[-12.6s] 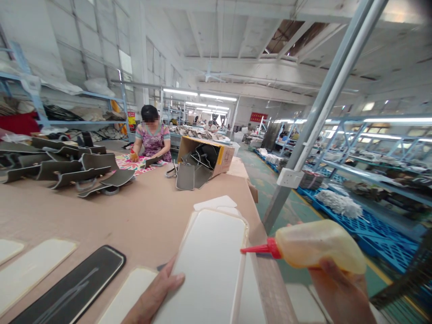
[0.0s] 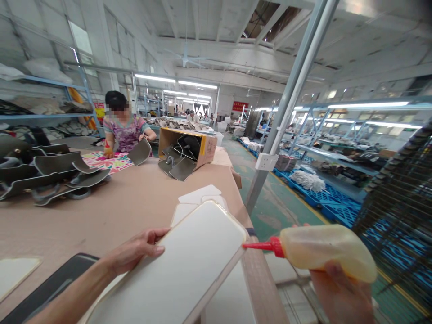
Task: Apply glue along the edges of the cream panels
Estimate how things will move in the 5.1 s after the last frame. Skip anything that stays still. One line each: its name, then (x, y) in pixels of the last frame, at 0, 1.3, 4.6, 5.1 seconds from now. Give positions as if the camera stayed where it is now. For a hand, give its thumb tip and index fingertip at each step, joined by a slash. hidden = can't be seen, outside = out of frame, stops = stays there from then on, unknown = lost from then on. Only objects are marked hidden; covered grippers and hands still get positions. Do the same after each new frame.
cream rounded panel: (177, 274) (182, 273) (187, 260) (186, 253)
left hand: (166, 253)/(184, 234) (176, 247)/(191, 229) (179, 229)/(185, 222) (178, 226)/(182, 221)

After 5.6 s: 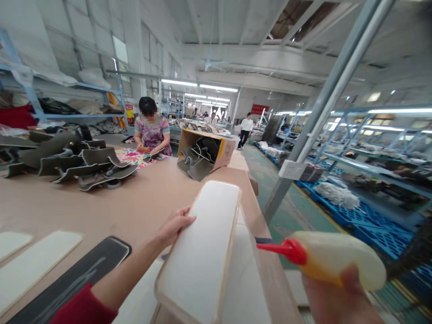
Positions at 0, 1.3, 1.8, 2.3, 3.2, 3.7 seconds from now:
cream rounded panel: (203, 248) (202, 240) (209, 236) (199, 229) (203, 246) (204, 248)
glue squeeze bottle with red nozzle: (332, 257) (350, 250) (300, 199) (332, 230) (284, 222) (267, 219)
left hand: (200, 220)/(204, 211) (187, 229)/(196, 213) (196, 225)/(200, 207) (188, 218)/(189, 204) (194, 224)/(196, 209) (196, 229)/(203, 211)
right hand: (347, 260)/(328, 240) (373, 254)/(337, 226) (307, 200)/(324, 183) (351, 235)/(329, 214) unknown

